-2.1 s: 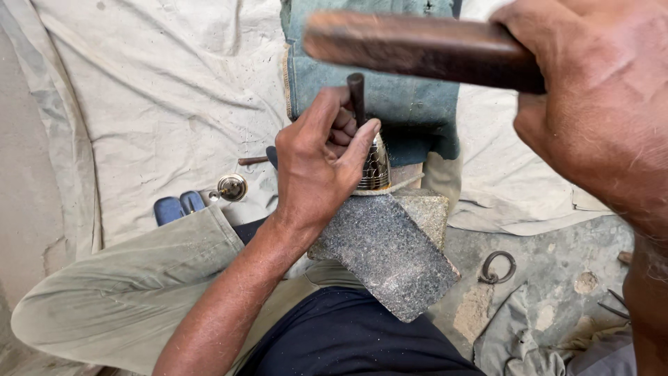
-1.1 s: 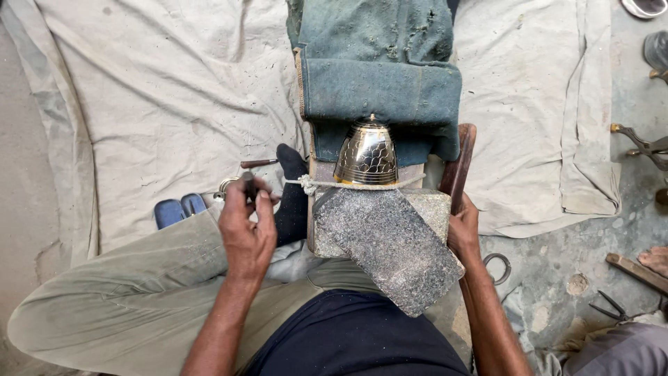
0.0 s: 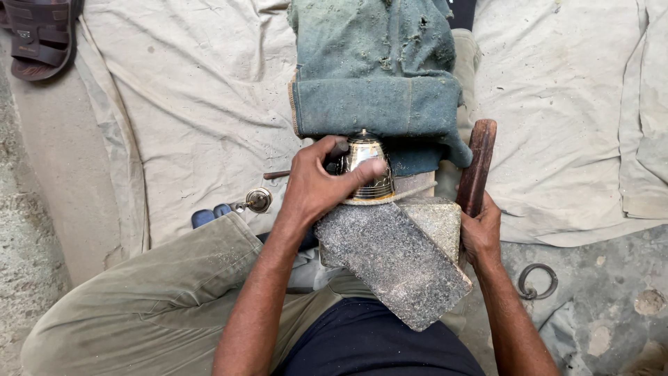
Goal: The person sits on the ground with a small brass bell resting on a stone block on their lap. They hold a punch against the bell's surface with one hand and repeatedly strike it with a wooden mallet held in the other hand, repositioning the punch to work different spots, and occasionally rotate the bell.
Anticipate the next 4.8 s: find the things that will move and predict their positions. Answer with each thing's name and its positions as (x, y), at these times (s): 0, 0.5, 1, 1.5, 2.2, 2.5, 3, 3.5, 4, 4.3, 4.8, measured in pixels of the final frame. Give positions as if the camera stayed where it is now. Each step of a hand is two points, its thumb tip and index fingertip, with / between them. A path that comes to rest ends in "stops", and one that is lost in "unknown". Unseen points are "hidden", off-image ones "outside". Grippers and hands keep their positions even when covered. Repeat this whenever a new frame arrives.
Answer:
dark wooden mallet stick: (475, 175) (475, 175) (478, 172) (478, 174) (477, 170) (477, 170) (481, 170) (483, 172) (557, 160) (566, 136) (584, 111)
dark steel punch with brass-coloured tip: (337, 153) (281, 177) (289, 199) stops
reddish-brown punch: (279, 174) (279, 174) (274, 176) (274, 158) (311, 189) (313, 201) (304, 169) (325, 155) (344, 157) (339, 146) (343, 149)
knotted white cord loop: (357, 202) (357, 202) (357, 202) (357, 202) (351, 192) (353, 190) (354, 187) (359, 198) stops
left hand: (378, 168)/(357, 149) (293, 166)/(288, 149) (269, 161)/(280, 152) (277, 154)/(284, 139) (338, 190)/(334, 179) (347, 196)/(343, 183) (303, 188)/(311, 160) (349, 172)/(346, 142) (376, 183)/(372, 152) (378, 171)/(373, 130) (382, 173)/(374, 127)
right hand: (437, 185)/(449, 167) (436, 181)/(449, 165) (437, 184)/(450, 167) (435, 185)/(451, 170) (438, 179)/(450, 163) (438, 182)/(451, 165) (441, 186)/(454, 168) (443, 188)/(452, 169) (518, 189)/(533, 153) (516, 193)/(523, 168) (517, 186)/(529, 117)

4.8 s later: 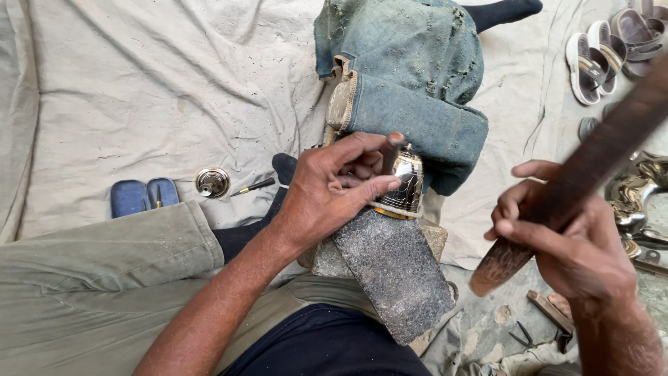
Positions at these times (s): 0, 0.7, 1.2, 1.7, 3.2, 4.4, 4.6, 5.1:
dark wooden mallet stick: (574, 178) (531, 143) (536, 165) (592, 140) (555, 159) (578, 79) (552, 99) (563, 116)
reddish-brown punch: (390, 157) (417, 170) (421, 173) (425, 171) (419, 168) (404, 157) stops
left hand: (395, 186)/(399, 139) (409, 205)/(422, 157) (414, 202)/(425, 157) (413, 201)/(427, 150) (410, 197)/(421, 149) (411, 188)/(403, 151) (408, 187)/(404, 144) (409, 187)/(405, 141)
right hand: (510, 224)/(524, 170) (563, 189)/(558, 153) (565, 192)/(566, 160) (561, 190)/(575, 171) (572, 189)/(584, 164) (553, 132)/(548, 95) (583, 156)/(567, 129) (570, 177)/(570, 138)

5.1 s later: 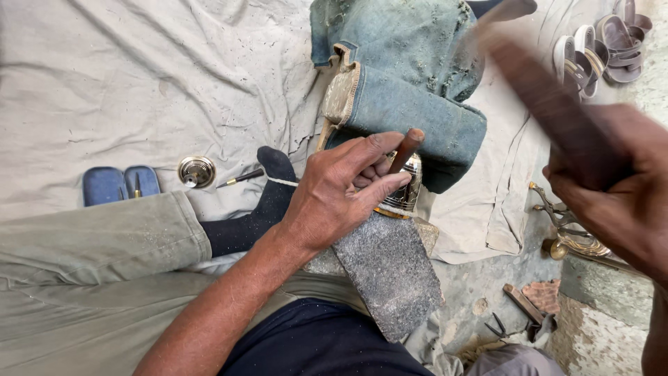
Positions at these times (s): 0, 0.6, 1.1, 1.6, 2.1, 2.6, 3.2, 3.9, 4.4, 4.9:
dark wooden mallet stick: (558, 117) (539, 104) (513, 61) (608, 53) (607, 50) (512, 59) (501, 86) (524, 82) (595, 130) (524, 134)
reddish-brown punch: (404, 154) (393, 132) (392, 136) (394, 143) (392, 137) (393, 136) (396, 138) (400, 140) (412, 159) (407, 152)
left hand: (405, 183)/(403, 136) (396, 167)/(394, 121) (397, 169)/(388, 119) (401, 175)/(393, 128) (398, 172)/(392, 120) (401, 170)/(396, 118) (401, 172)/(396, 121) (402, 171)/(402, 117) (409, 191)/(413, 145) (398, 185)/(413, 131)
right hand: (561, 178)/(564, 140) (564, 155)/(568, 117) (561, 121)/(545, 84) (557, 123)/(541, 83) (555, 112)/(547, 77) (557, 113)/(544, 77) (572, 134)/(552, 114) (551, 139)/(555, 120) (534, 167)/(556, 133) (513, 196)/(534, 152)

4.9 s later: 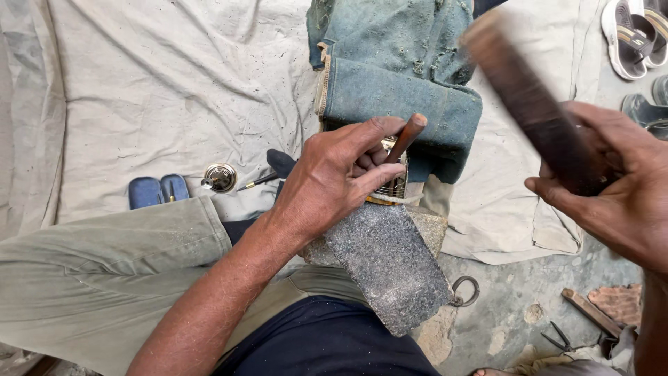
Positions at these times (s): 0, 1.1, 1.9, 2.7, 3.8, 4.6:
dark wooden mallet stick: (541, 110) (541, 153) (574, 119) (549, 141) (538, 86) (545, 78)
reddish-brown punch: (404, 141) (413, 151) (412, 147) (411, 150) (388, 146) (401, 149)
left hand: (399, 176)/(407, 119) (404, 183)/(416, 132) (403, 179)/(412, 128) (402, 180)/(411, 131) (396, 174)/(387, 130) (400, 179)/(401, 132)
right hand: (536, 180)/(554, 129) (553, 194)/(546, 143) (562, 193)/(571, 164) (566, 174)/(598, 146) (510, 141)/(525, 68) (500, 152)/(513, 80)

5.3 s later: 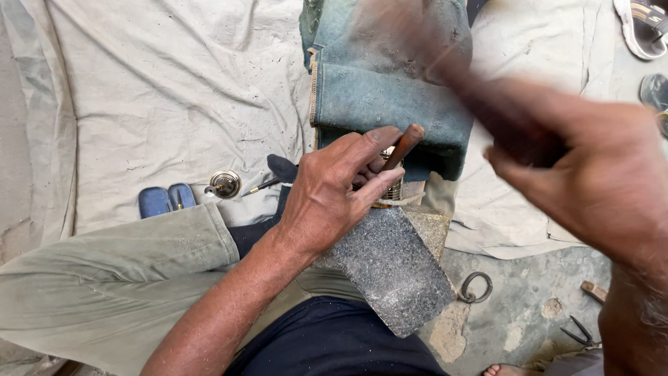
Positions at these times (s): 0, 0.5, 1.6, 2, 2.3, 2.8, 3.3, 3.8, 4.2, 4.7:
dark wooden mallet stick: (475, 89) (580, 104) (493, 157) (502, 156) (566, 123) (509, 161) (566, 104) (514, 101) (566, 77) (594, 93)
reddish-brown punch: (402, 149) (405, 153) (414, 159) (415, 159) (416, 159) (416, 161) (400, 111) (417, 129) (420, 123) (424, 125)
left hand: (400, 179)/(398, 130) (396, 183)/(401, 133) (399, 188)/(410, 142) (400, 187)/(412, 141) (403, 185)/(415, 140) (401, 183)/(415, 141) (400, 146)/(400, 109) (412, 164)/(418, 112) (412, 159)/(424, 108) (417, 158)/(428, 109)
right hand: (496, 141)/(516, 99) (495, 166)/(518, 142) (517, 192)/(515, 171) (521, 190)/(519, 167) (517, 182)/(521, 155) (529, 188)/(531, 169) (520, 164)/(532, 127) (546, 151)/(545, 113) (545, 155)/(548, 115) (537, 151)/(546, 119)

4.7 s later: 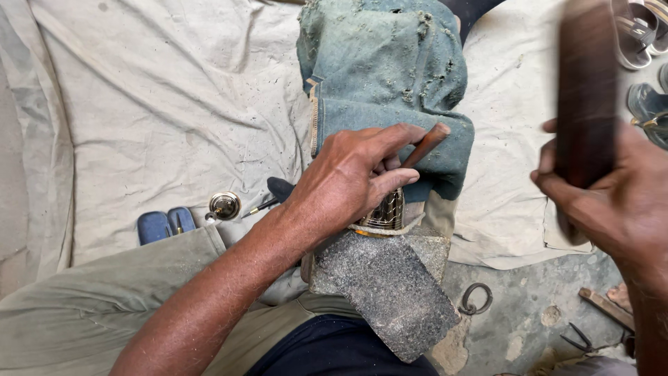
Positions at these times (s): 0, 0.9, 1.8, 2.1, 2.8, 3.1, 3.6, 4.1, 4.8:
dark wooden mallet stick: (587, 115) (608, 120) (546, 113) (532, 110) (542, 100) (537, 91) (573, 90) (590, 122) (546, 141)
right hand: (533, 170)/(541, 138) (556, 188)/(573, 164) (545, 162)/(552, 136) (542, 163)/(544, 132) (544, 146)/(544, 115) (546, 148)/(543, 126) (564, 152)/(566, 136) (574, 148)/(583, 124) (580, 176)/(580, 144)

